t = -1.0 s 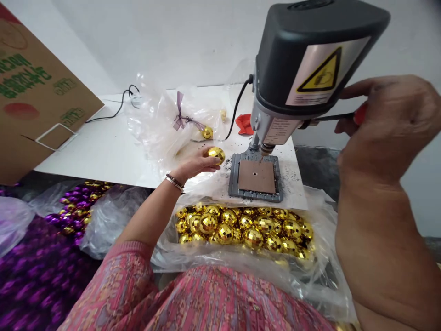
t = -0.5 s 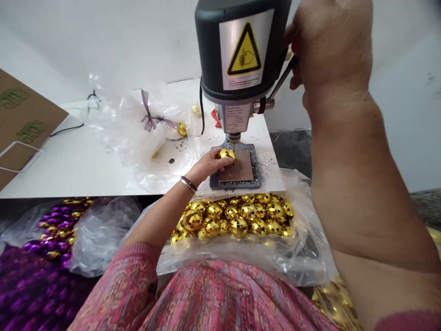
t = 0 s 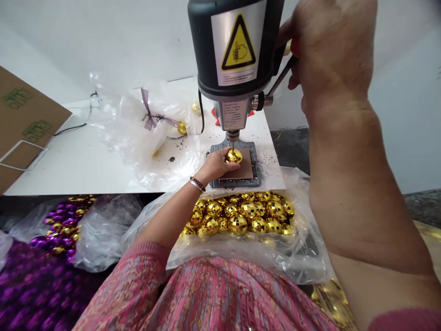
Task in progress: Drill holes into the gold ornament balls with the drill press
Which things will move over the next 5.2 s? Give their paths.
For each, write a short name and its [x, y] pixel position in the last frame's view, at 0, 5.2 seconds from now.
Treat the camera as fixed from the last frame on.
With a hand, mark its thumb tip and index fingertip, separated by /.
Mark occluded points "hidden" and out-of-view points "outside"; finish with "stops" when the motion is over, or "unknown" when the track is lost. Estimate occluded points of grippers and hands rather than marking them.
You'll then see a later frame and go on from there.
left hand: [239, 166]/[236, 152] [224, 157]/[222, 149]
right hand: [310, 8]/[271, 45] outside/[285, 30]

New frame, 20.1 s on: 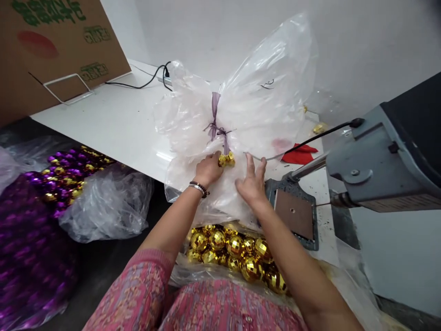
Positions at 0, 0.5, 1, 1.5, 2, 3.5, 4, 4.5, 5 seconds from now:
gold faceted ornament ball: [223, 160] [230, 173] [232, 166] [286, 217] [293, 211] [295, 203] stops
left hand: [222, 167]/[220, 153] [234, 177]/[230, 173] [238, 174]/[234, 161] [295, 236]/[291, 201] [303, 218]/[293, 211] [296, 217]/[296, 194] stops
right hand: [235, 177]/[246, 155] [259, 153]/[265, 138] [243, 198]/[235, 193] [300, 230]/[294, 205] [358, 256]/[325, 234] outside outside outside outside/[408, 211]

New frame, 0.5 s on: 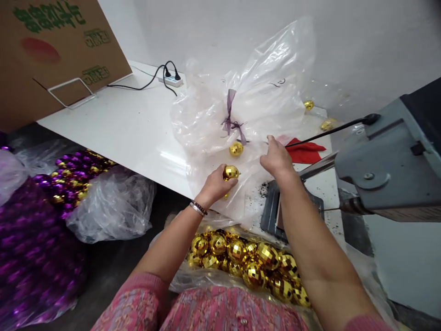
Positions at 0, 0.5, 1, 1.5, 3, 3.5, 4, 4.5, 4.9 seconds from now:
gold faceted ornament ball: [231, 174] [233, 167] [290, 222] [299, 215] [301, 205] [302, 205] [302, 206] [304, 206] [301, 212]
left hand: [236, 178]/[231, 174] [239, 175]/[235, 162] [299, 244]/[296, 205] [309, 223]/[299, 215] [302, 220]/[302, 196] [303, 220]/[304, 200] [302, 220]/[303, 199] [303, 221]/[304, 198] [300, 228]/[305, 207]
right hand: [262, 152]/[268, 136] [244, 200]/[236, 195] [306, 237]/[299, 208] [372, 267]/[334, 240] unknown

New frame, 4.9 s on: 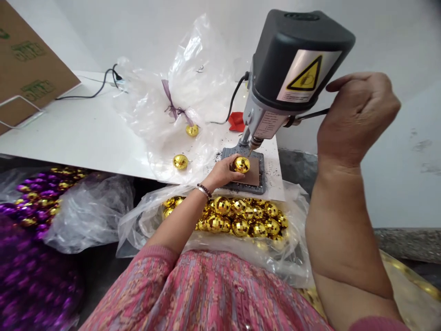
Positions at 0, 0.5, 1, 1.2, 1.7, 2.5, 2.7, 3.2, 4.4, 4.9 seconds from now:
gold faceted ornament ball: [181, 163] [182, 162] [179, 150] [196, 151] [239, 158] [243, 162] [246, 162] [247, 162] [231, 176] hidden
drill press lever with red knob: [320, 113] [321, 113] [322, 113] [323, 113] [322, 108] [322, 113] [321, 122] [310, 131] [323, 116] [320, 120]
left hand: [242, 177]/[245, 161] [182, 162]/[186, 157] [181, 146]/[182, 150] [193, 145]/[196, 145] [242, 162]/[241, 154] [242, 170]/[244, 153] [245, 171]/[248, 154] [246, 172]/[249, 156] [232, 186]/[235, 172] [205, 218]/[215, 211]

